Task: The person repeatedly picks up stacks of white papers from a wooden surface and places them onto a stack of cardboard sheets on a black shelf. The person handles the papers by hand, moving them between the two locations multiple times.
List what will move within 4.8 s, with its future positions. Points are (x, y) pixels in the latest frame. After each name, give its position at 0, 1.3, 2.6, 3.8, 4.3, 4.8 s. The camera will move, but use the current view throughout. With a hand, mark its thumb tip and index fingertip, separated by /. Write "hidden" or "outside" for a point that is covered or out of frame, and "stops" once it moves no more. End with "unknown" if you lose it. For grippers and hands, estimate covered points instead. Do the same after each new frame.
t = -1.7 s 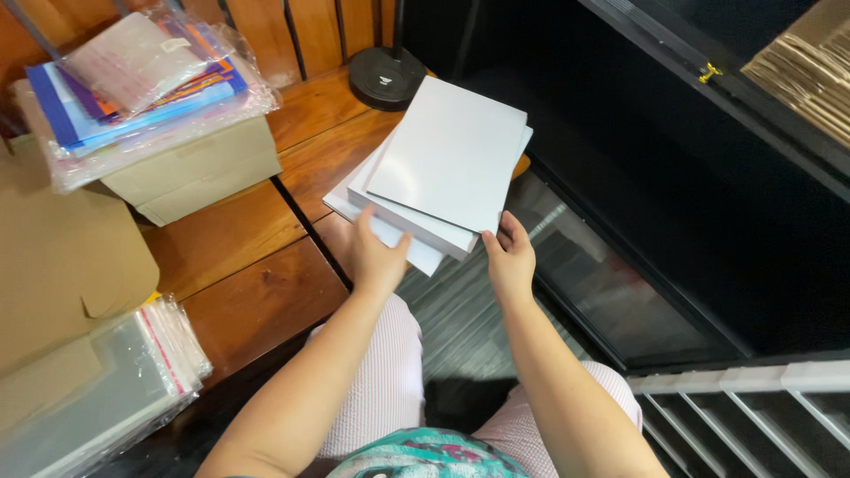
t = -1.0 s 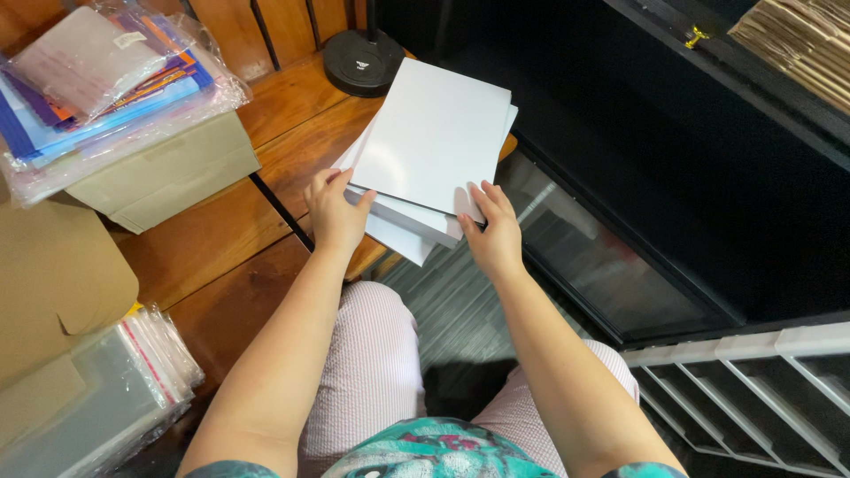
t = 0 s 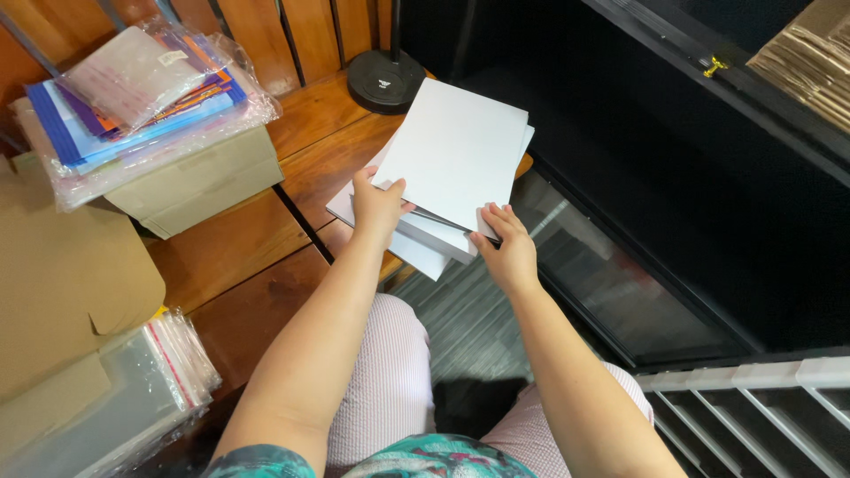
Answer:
glossy white paper sheet: (452, 155) (455, 151) (456, 151) (468, 145) (547, 49) outside
left hand: (400, 181)/(372, 171) (397, 192)/(374, 169) (398, 192)/(374, 171) (406, 173)/(393, 148) (474, 140)/(439, 50) (822, 32)/outside
right hand: (471, 236)/(483, 212) (496, 217)/(515, 205) (497, 217)/(514, 207) (512, 206)/(525, 189) (628, 141)/(647, 106) outside

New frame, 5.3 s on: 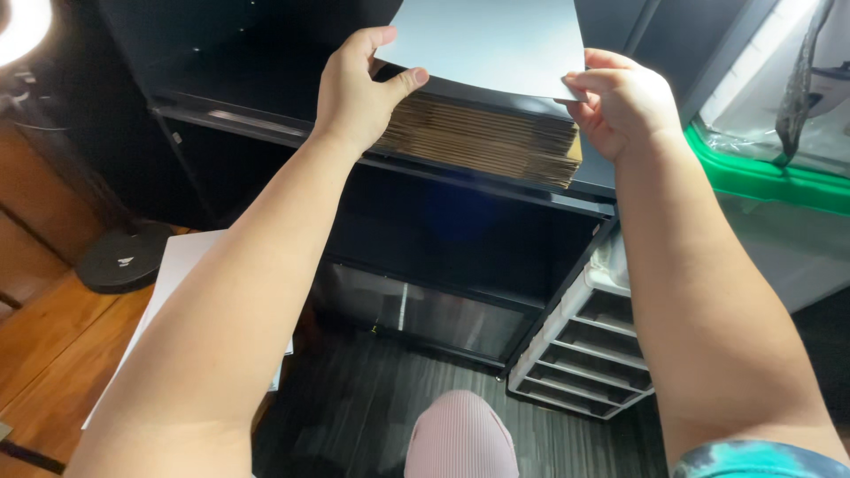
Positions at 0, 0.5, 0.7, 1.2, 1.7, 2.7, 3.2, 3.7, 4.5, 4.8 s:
glossy white paper sheet: (485, 40) (494, 46) (495, 52) (495, 59) (497, 64) (484, 73) (507, 87) hidden hidden hidden
left hand: (425, 74)/(393, 32) (435, 84)/(409, 56) (434, 89)/(410, 61) (435, 94)/(411, 68) (434, 93)/(413, 69) (353, 196)/(333, 170) (172, 347)/(152, 336) (163, 384)/(131, 368) (174, 384)/(132, 376) (170, 383)/(130, 376)
right hand: (567, 80)/(575, 54) (561, 83)/(567, 60) (558, 84)/(566, 61) (557, 87)/(567, 69) (558, 92)/(571, 76) (546, 116)/(552, 105) (566, 112)/(570, 109) unknown

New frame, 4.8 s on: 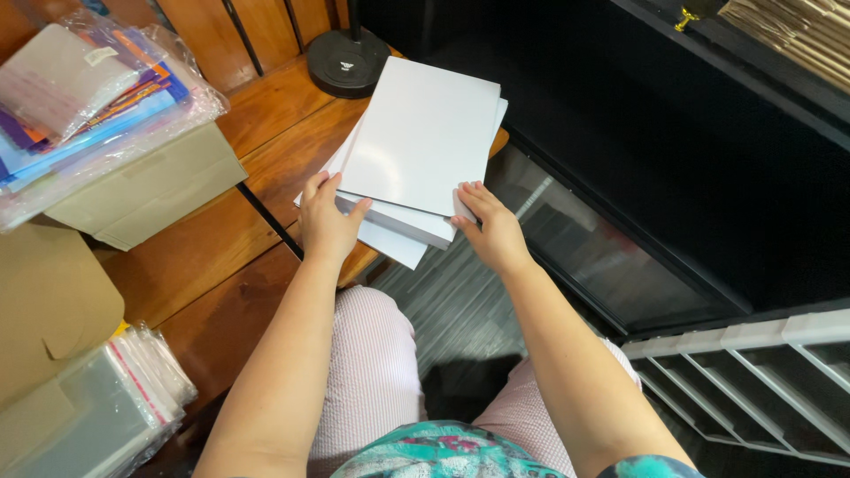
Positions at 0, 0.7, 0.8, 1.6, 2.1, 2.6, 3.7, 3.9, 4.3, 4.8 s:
glossy white paper sheet: (424, 135) (422, 136) (422, 136) (424, 134) (425, 127) (425, 129) (425, 132) (425, 132) (432, 139) (433, 159)
left hand: (368, 200)/(338, 178) (368, 201)/(339, 179) (368, 201)/(339, 179) (375, 204)/(339, 179) (380, 198)/(342, 177) (350, 169)/(343, 154) (357, 178)/(340, 158) (360, 178)/(343, 156) (369, 201)/(353, 178) (366, 219)/(350, 202)
right hand: (452, 219)/(460, 192) (454, 218)/(460, 191) (453, 218)/(460, 191) (456, 207)/(460, 192) (458, 195)/(462, 192) (465, 197)/(502, 175) (472, 197)/(489, 182) (474, 197)/(489, 180) (485, 210)/(496, 189) (488, 233)/(495, 212)

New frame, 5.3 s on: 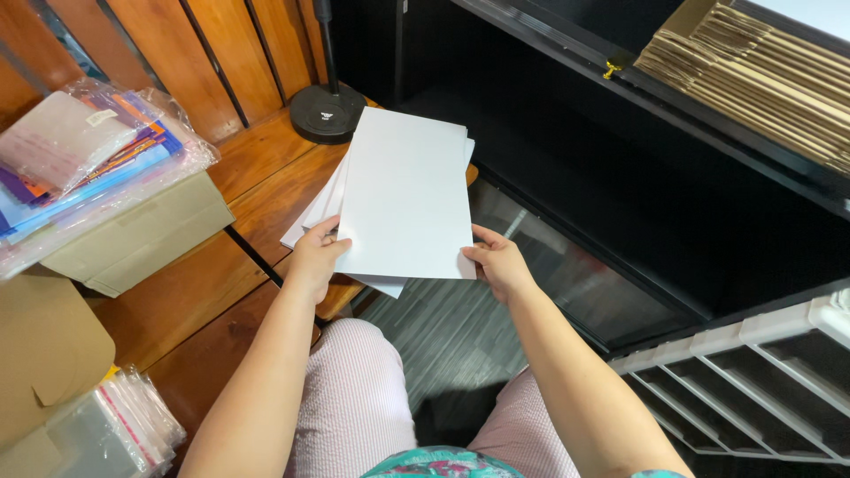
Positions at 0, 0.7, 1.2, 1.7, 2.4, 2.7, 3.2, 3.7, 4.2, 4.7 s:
glossy white paper sheet: (406, 195) (492, 100) outside outside outside outside outside outside outside outside
left hand: (351, 241)/(338, 218) (423, 206)/(376, 104) (676, 48)/outside outside (803, 18)/outside (801, 21)/outside (794, 24)/outside (779, 19)/outside (521, 155)/(524, 140) (351, 243)/(347, 226)
right hand: (464, 250)/(470, 228) (574, 158)/(578, 117) outside outside outside outside outside outside (805, 174)/(820, 162) (495, 238)/(493, 226)

